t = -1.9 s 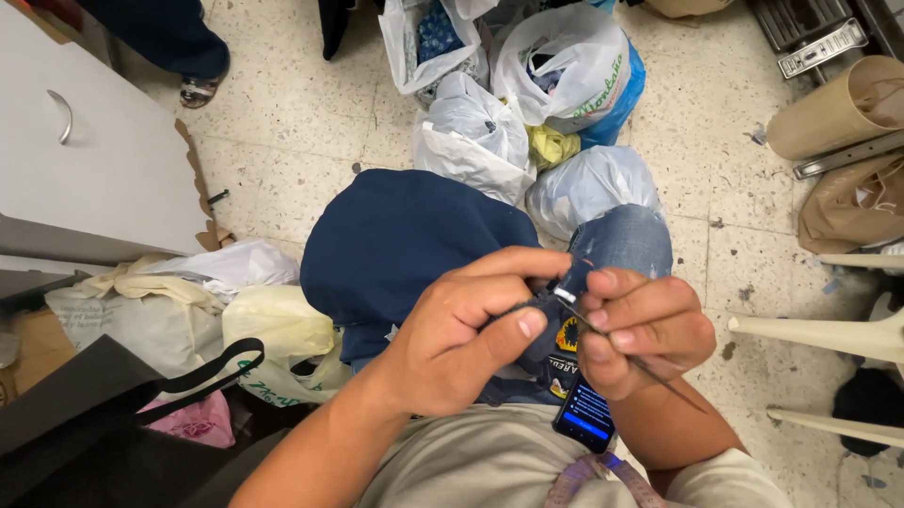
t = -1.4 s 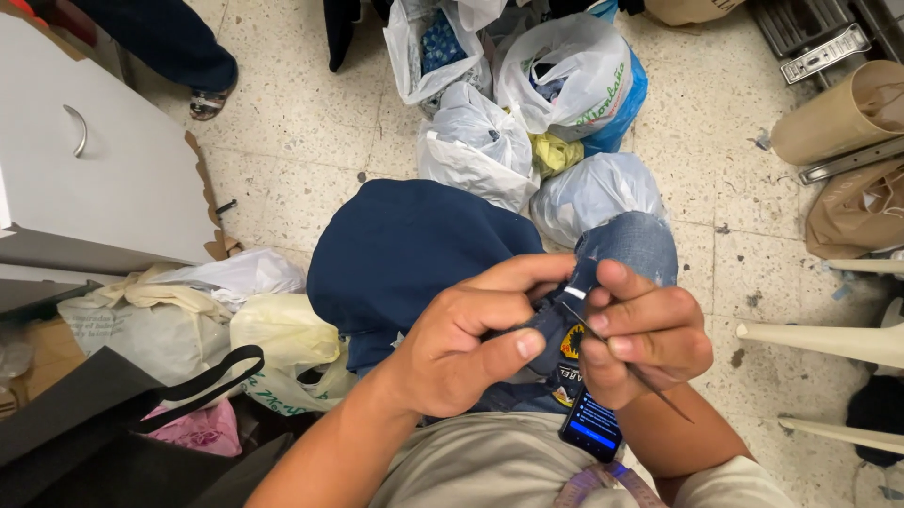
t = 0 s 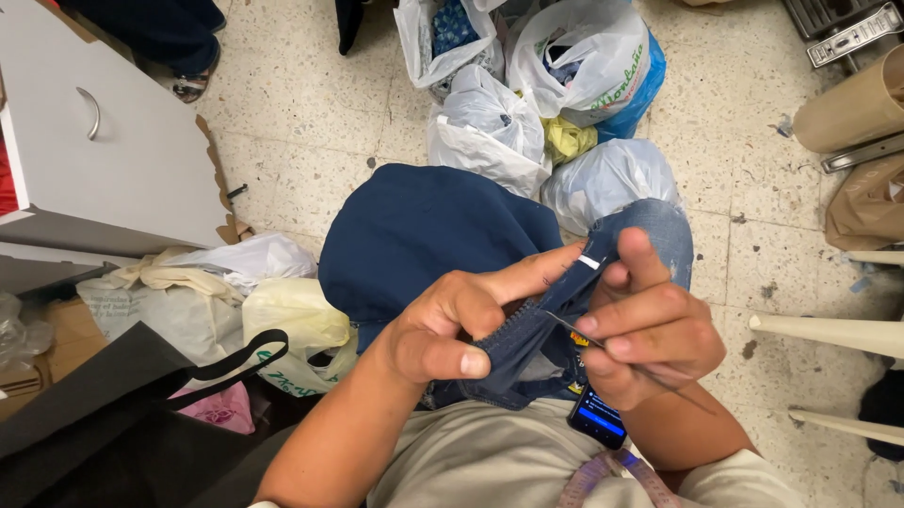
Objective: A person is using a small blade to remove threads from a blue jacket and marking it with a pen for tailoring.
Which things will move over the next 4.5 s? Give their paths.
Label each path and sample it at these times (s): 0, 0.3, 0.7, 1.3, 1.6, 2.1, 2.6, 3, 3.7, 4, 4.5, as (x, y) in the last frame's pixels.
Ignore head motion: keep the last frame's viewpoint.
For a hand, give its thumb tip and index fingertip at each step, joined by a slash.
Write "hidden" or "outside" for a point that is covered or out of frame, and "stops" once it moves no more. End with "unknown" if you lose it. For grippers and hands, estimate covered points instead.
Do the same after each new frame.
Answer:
navy blue jacket: (441, 254) (438, 255) (439, 257) (448, 252) (461, 255) (440, 278) (459, 262) (437, 246) (430, 259) (432, 257) (440, 254)
thin metal blade with red end: (629, 363) (611, 357) (624, 360) (662, 371) (608, 309) (568, 395) (618, 299) (692, 401) (624, 378) (630, 378) (639, 382)
left hand: (478, 366)/(490, 384) (476, 367)/(473, 382) (469, 361)/(473, 379) (467, 375)/(470, 384) (436, 342)/(411, 359) (456, 336)/(443, 321) (473, 317)/(454, 345) (509, 310)/(541, 312) (531, 332)/(546, 358) (530, 342)/(537, 367) (534, 344)/(533, 372)
right hand: (604, 350)/(617, 349) (584, 342)/(596, 344) (599, 344)/(610, 346) (626, 360)/(658, 357) (532, 291)/(582, 305) (478, 389)/(540, 393) (525, 281)/(575, 284) (647, 370)/(588, 329) (577, 353)/(607, 357) (587, 358)/(618, 368) (596, 365)/(622, 369)

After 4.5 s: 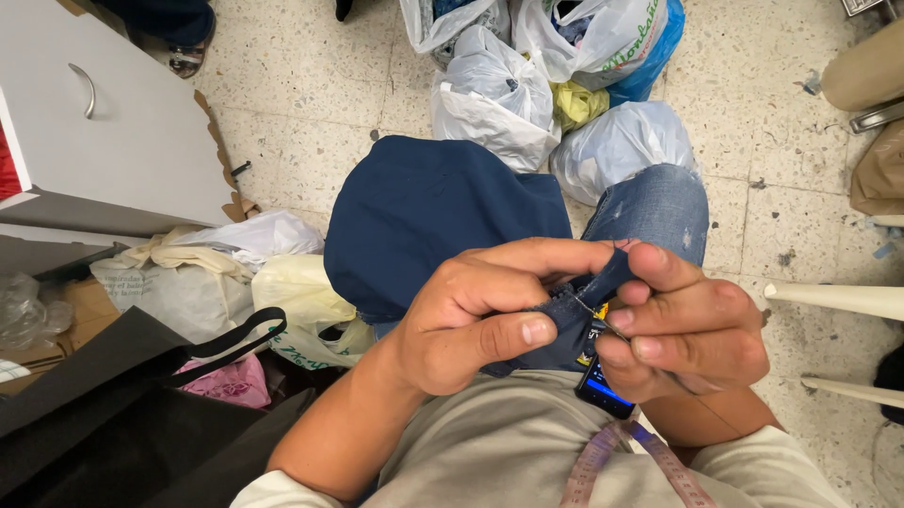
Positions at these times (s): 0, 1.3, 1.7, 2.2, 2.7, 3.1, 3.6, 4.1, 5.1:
navy blue jacket: (444, 231) (445, 232) (447, 237) (447, 238) (448, 241) (475, 252) (445, 245) (456, 267) (423, 243)
thin metal blade with red end: (654, 361) (634, 358) (658, 375) (665, 375) (662, 380) (619, 285) (598, 343) (600, 348) (652, 377)
left hand: (544, 326)/(543, 353) (517, 360)/(503, 374) (505, 392)/(506, 400) (496, 404)/(483, 393) (498, 412)/(489, 405) (483, 323)/(451, 331) (507, 307)/(491, 318) (454, 295)/(441, 319) (513, 320)/(549, 342)
right hand: (609, 344)/(637, 348) (581, 332)/(621, 347) (606, 353)/(646, 370) (627, 358)/(650, 368) (629, 362)/(653, 372) (550, 262)/(600, 257) (538, 311)/(570, 347) (516, 317)/(561, 329) (601, 359)/(626, 353)

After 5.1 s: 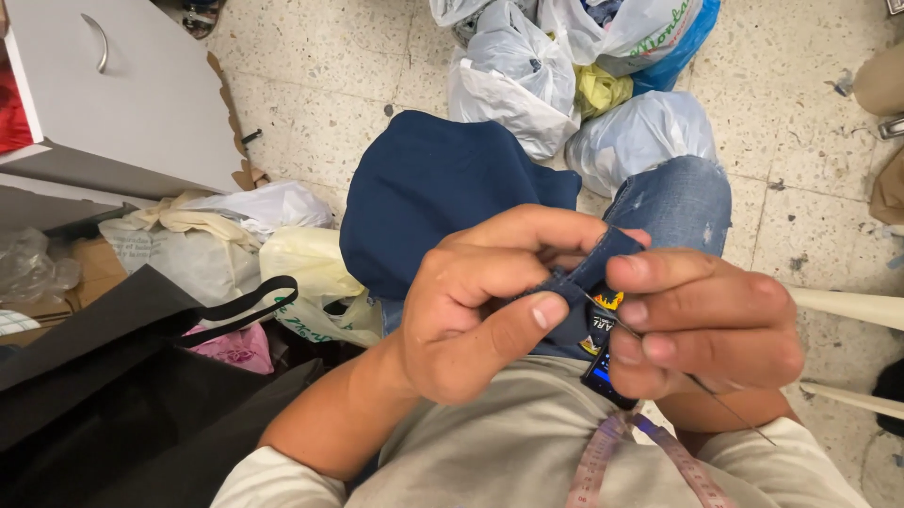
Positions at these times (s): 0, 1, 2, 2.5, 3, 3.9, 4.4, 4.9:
navy blue jacket: (452, 214) (466, 211) (467, 211) (472, 213) (475, 217) (489, 220) (461, 214) (459, 211)
thin metal blade with red end: (678, 367) (672, 360) (660, 370) (651, 370) (673, 373) (701, 233) (641, 324) (702, 300)
left hand: (551, 297)/(580, 324) (563, 320)/(562, 353) (522, 367)/(504, 366) (526, 372)/(506, 372) (518, 387)/(506, 386) (511, 261)/(481, 280) (495, 262)/(483, 268) (491, 266)/(488, 290)
right hand: (626, 346)/(652, 341) (618, 337)/(649, 342) (621, 355)/(648, 367) (597, 340)/(636, 361) (615, 346)/(648, 365) (589, 207)/(646, 215) (543, 310)/(605, 310) (592, 270)/(633, 291)

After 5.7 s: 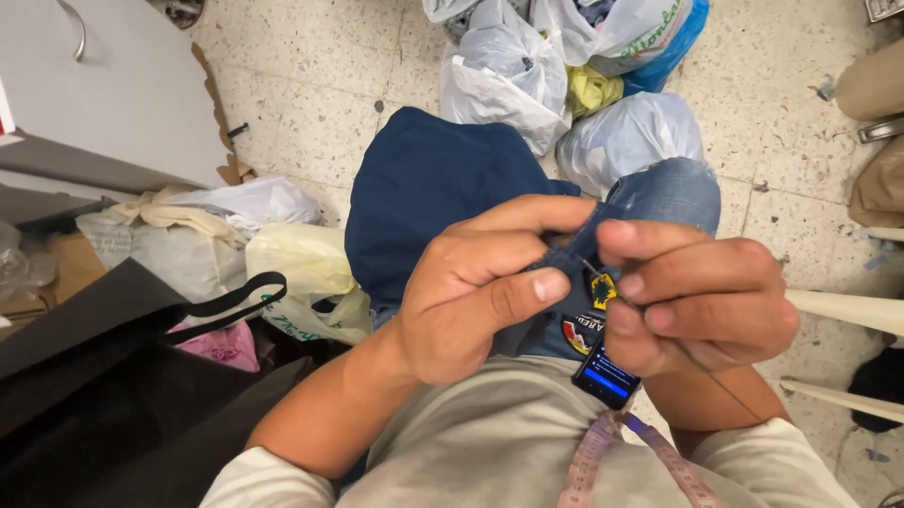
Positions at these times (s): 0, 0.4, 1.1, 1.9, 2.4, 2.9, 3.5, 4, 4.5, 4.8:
navy blue jacket: (452, 209) (459, 204) (459, 208) (476, 207) (477, 208) (474, 207) (464, 201) (466, 208) stops
thin metal blade with red end: (670, 339) (661, 339) (685, 348) (666, 367) (671, 371) (674, 362) (639, 238) (617, 284) (606, 283) (633, 226)
left hand: (558, 278)/(539, 307) (569, 298)/(540, 319) (555, 333)/(540, 341) (541, 370)/(519, 374) (529, 384)/(513, 378) (512, 374)/(504, 375) (476, 292)/(465, 315) (477, 249)/(460, 268) (454, 248)/(447, 262) (479, 285)/(472, 300)
right hand: (620, 317)/(663, 314) (597, 311)/(636, 323) (622, 323)/(663, 334) (601, 347)/(645, 354) (625, 361)/(658, 366) (632, 347)/(661, 348) (562, 225)/(616, 232) (532, 280)/(574, 276) (537, 258)/(564, 275) (540, 217)/(584, 216)

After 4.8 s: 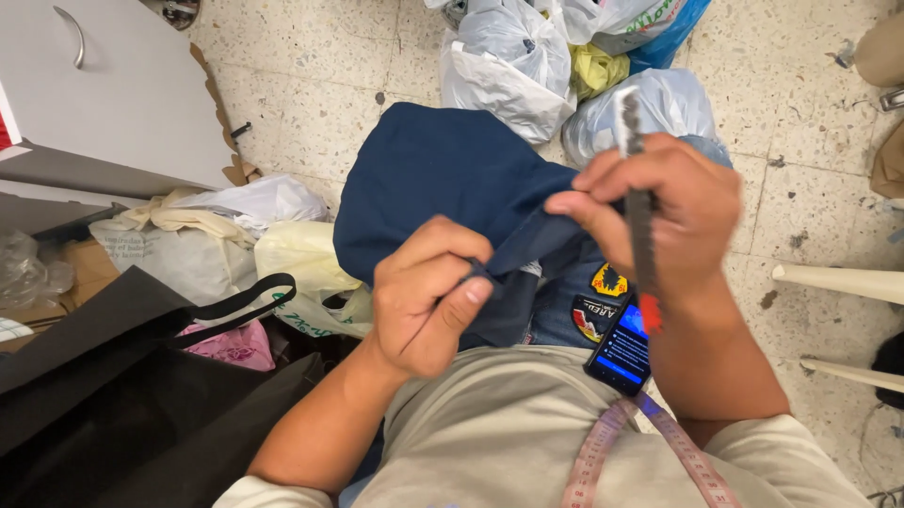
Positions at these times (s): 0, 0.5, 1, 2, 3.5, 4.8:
navy blue jacket: (460, 205) (441, 196) (458, 205) (479, 203) (458, 203) (444, 196)
thin metal blade with red end: (638, 212) (659, 366) (646, 335) (673, 351) (588, 304) (569, 250)
left hand: (480, 279)/(475, 295) (524, 261)/(544, 278) (555, 290)/(550, 327) (549, 356)/(513, 356) (509, 293)/(489, 235) (506, 294)/(500, 306)
right hand: (542, 205)/(587, 203) (633, 350)/(593, 328) (596, 312)/(627, 314) (617, 341)/(651, 342) (514, 287)/(551, 289) (544, 244)/(520, 220)

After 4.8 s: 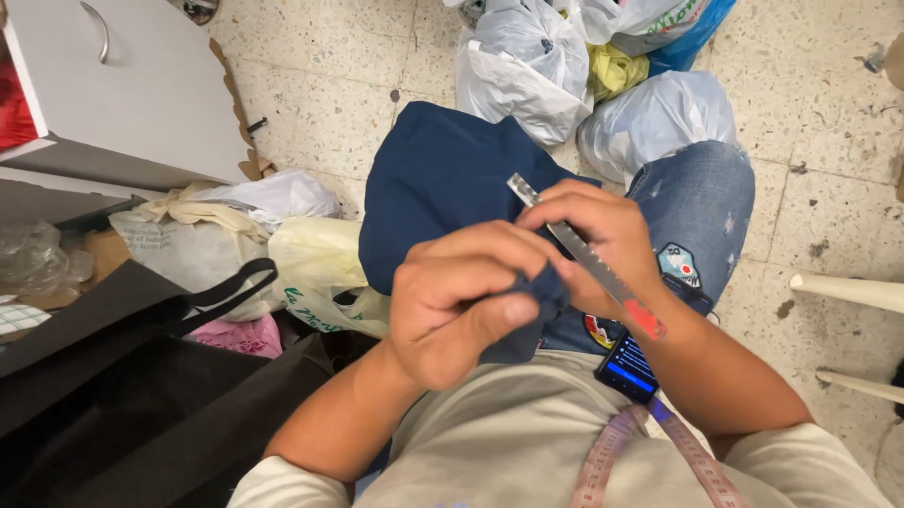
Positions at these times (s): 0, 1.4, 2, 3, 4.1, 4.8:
navy blue jacket: (462, 200) (491, 200) (505, 205) (513, 207) (507, 210) (504, 202)
thin metal blade with red end: (586, 257) (677, 366) (726, 381) (678, 379) (640, 354) (629, 342)
left hand: (526, 304)/(516, 313) (578, 314)/(558, 331) (577, 366)/(559, 368) (543, 385)/(523, 381) (513, 368)/(509, 376) (503, 360)/(508, 374)
right hand: (561, 251)/(537, 224) (618, 333)/(658, 353) (679, 361)/(707, 375) (626, 355)/(648, 370) (600, 342)/(627, 349) (599, 330)/(624, 341)

